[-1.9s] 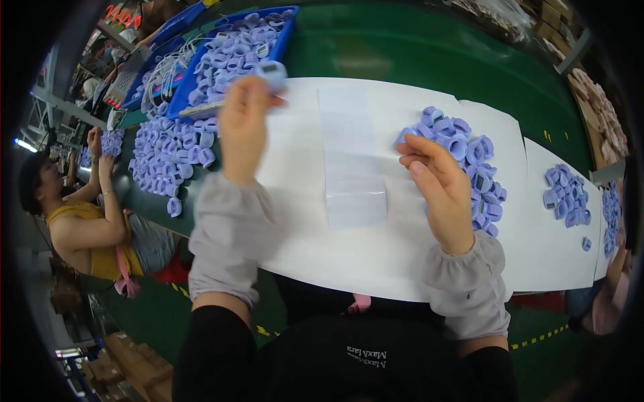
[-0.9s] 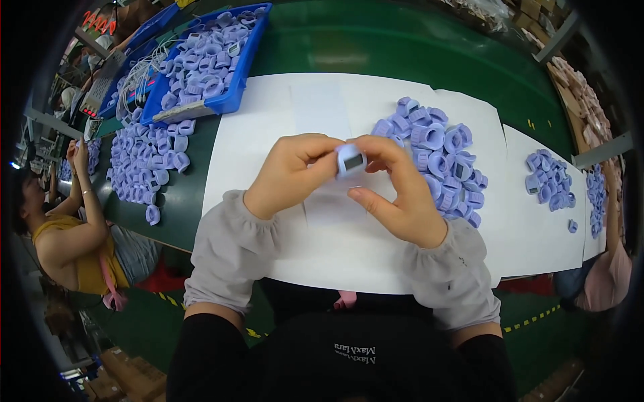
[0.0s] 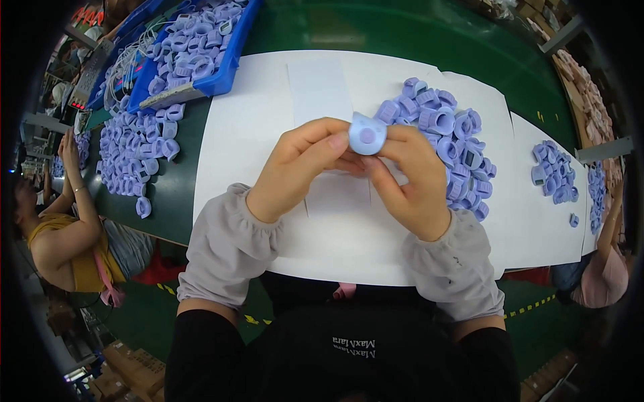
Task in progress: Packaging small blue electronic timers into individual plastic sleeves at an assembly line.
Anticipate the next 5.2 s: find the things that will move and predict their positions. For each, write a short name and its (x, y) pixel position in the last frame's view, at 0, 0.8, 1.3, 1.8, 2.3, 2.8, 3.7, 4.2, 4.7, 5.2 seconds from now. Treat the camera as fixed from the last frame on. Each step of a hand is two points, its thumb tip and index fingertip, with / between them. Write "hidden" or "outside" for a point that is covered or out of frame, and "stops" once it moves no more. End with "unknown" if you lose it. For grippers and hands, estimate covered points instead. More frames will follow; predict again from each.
small blue electronic timer: (367, 135) (294, 89) (308, 98) (317, 104) (367, 148) (311, 103) (322, 113) (362, 144) (367, 147) (368, 145)
glossy translucent plastic sheet: (332, 176) (327, 152) (346, 150) (341, 158) (353, 187) (338, 154) (352, 159) (350, 182) stops
left hand: (342, 139)/(351, 131) (319, 109)/(311, 93) (337, 123)/(320, 105) (333, 130)/(328, 113) (357, 169)/(365, 145) (326, 128)/(322, 108) (340, 149)/(327, 116) (348, 160)/(356, 141) (351, 162)/(360, 146) (355, 165)/(361, 144)
right hand: (371, 164)/(370, 148) (344, 176)/(340, 164) (368, 148)/(362, 138) (368, 171)/(373, 167) (379, 172)/(385, 164) (364, 194)/(356, 179) (369, 156)/(374, 150) (375, 171)/(380, 164) (377, 166)/(382, 161) (378, 165)/(383, 159)

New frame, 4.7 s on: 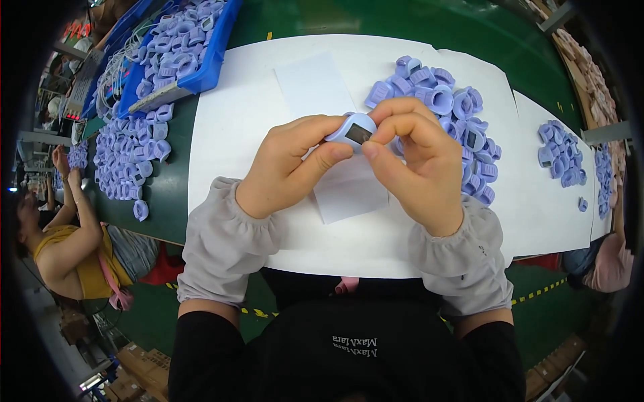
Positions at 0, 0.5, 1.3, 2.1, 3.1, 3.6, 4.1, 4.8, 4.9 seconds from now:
small blue electronic timer: (354, 131) (355, 129) (355, 130) (433, 101) hidden hidden hidden hidden hidden
small blue electronic timer: hidden hidden hidden hidden (364, 127) (343, 103) (334, 87) (301, 69) (298, 74)
glossy translucent plastic sheet: (342, 171) (342, 171) (342, 171) (342, 171) (342, 171) (342, 171) (328, 158) (324, 129) (329, 117)
left hand: (341, 149)/(350, 131) (346, 152)/(352, 128) (348, 153)/(351, 131) (302, 125)/(292, 115) (336, 117)/(355, 99) (341, 122)/(359, 107) (329, 105)/(345, 87) (318, 91)/(314, 76) (331, 109)/(310, 78)
right hand: (370, 152)/(374, 145) (370, 150)/(375, 144) (370, 152)/(375, 144) (418, 114)/(422, 87) (357, 152)/(351, 106) (402, 134)/(399, 114) (356, 164)/(352, 142) (345, 152)/(338, 113) (357, 140)/(350, 100)

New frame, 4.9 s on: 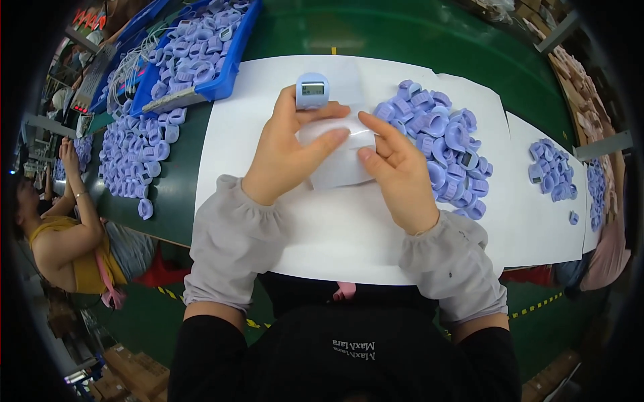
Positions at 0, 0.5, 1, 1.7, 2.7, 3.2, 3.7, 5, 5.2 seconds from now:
small blue electronic timer: (312, 91) (340, 113) (334, 105) (347, 123) (366, 144) (370, 146) (452, 119) hidden hidden
glossy translucent plastic sheet: (338, 133) (353, 143) (351, 148) (350, 154) (352, 185) (352, 185) (352, 185) (347, 156) (352, 148)
left hand: (341, 125)/(323, 95) (346, 144)/(339, 109) (343, 143)/(332, 107) (348, 147)/(346, 119) (362, 167)/(365, 148) (361, 170)/(366, 149) (207, 107)/(195, 105) (345, 133)/(352, 116) (350, 142)/(348, 114)
right hand: (361, 155)/(357, 118) (375, 145)/(372, 134) (373, 153)/(372, 143) (377, 162)/(380, 156) (379, 159)/(382, 152) (372, 157)/(368, 140) (444, 119)/(450, 98) (373, 177)/(367, 159) (376, 164)/(375, 147)

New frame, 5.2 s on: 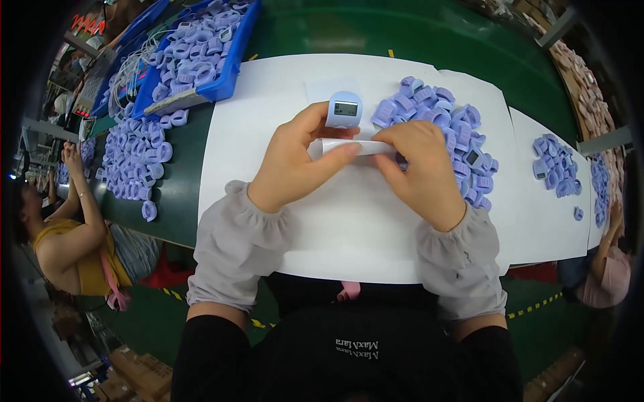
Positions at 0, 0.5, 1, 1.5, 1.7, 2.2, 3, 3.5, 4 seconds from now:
small blue electronic timer: (344, 111) (337, 108) (365, 135) (366, 144) (368, 144) (370, 146) (439, 126) hidden hidden
small blue electronic timer: (178, 118) (178, 118) (178, 118) (178, 118) (178, 118) (178, 118) (217, 109) (250, 104) (362, 156)
glossy translucent plastic sheet: (354, 147) (350, 152) (356, 171) (352, 185) stops
left hand: (352, 141)/(350, 112) (350, 135)/(345, 108) (358, 150)/(361, 132) (363, 165)/(367, 146) (363, 164)/(369, 146) (363, 166)/(369, 147) (223, 115)/(213, 109) (241, 109)/(244, 100) (347, 141)/(355, 129)
right hand: (379, 162)/(377, 145) (379, 152)/(373, 140) (387, 162)/(392, 156) (380, 163)/(386, 158) (381, 163)/(387, 158) (381, 163)/(385, 153) (424, 128)/(442, 99) (398, 151)/(404, 110) (362, 182)/(352, 143)

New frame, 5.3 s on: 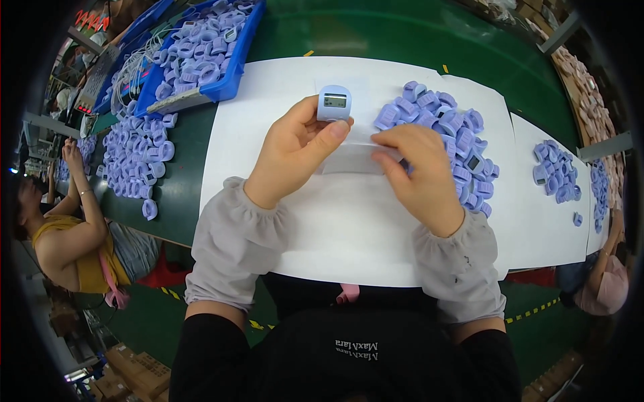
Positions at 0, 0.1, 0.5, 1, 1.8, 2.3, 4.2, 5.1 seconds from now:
small blue electronic timer: (334, 105) (328, 105) (331, 106) (344, 121) (376, 147) (378, 149) hidden hidden
small blue electronic timer: hidden hidden hidden hidden hidden hidden (153, 152) (381, 150)
glossy translucent plastic sheet: (352, 151) (360, 141) (353, 156) (351, 167) (352, 191) stops
left hand: (345, 129)/(344, 107) (346, 133)/(343, 108) (348, 134)/(341, 110) (348, 146)/(348, 127) unknown
right hand: (379, 162)/(374, 148) (386, 152)/(382, 139) (380, 152)/(376, 139) (382, 170)/(387, 165) (380, 171)/(387, 165) (381, 169)/(388, 162) (420, 144)/(419, 125) (368, 180)/(359, 133)

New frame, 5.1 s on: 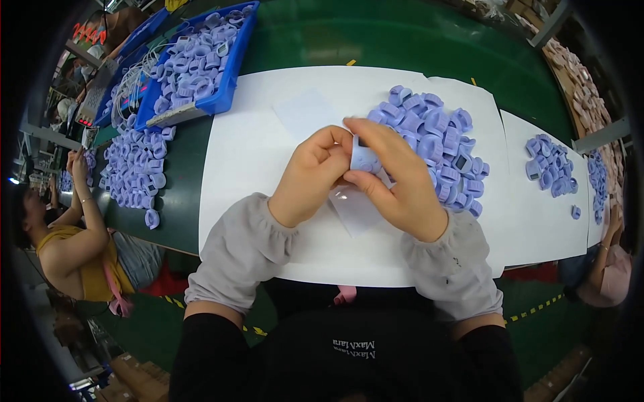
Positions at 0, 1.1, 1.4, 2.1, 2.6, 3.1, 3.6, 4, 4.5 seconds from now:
small blue electronic timer: (364, 155) (351, 136) (302, 99) (79, 206) (88, 201) (91, 197) (92, 197) (91, 200) hidden
glossy translucent plastic sheet: (347, 199) (340, 184) (317, 171) (314, 155) (305, 164) (309, 170) stops
left hand: (345, 154)/(356, 145) (343, 153)/(356, 144) (291, 111)/(308, 103) (73, 209)/(78, 201) (82, 204)/(87, 195) (86, 199)/(91, 191) (88, 200)/(93, 191) (87, 201)/(92, 194) (96, 197)/(98, 190)
right hand: (353, 184)/(340, 141) (370, 188)/(359, 172) (346, 207)/(338, 189) (347, 171)/(349, 140) (341, 183)/(333, 164) (341, 183)/(334, 168) (344, 184)/(342, 178) stops

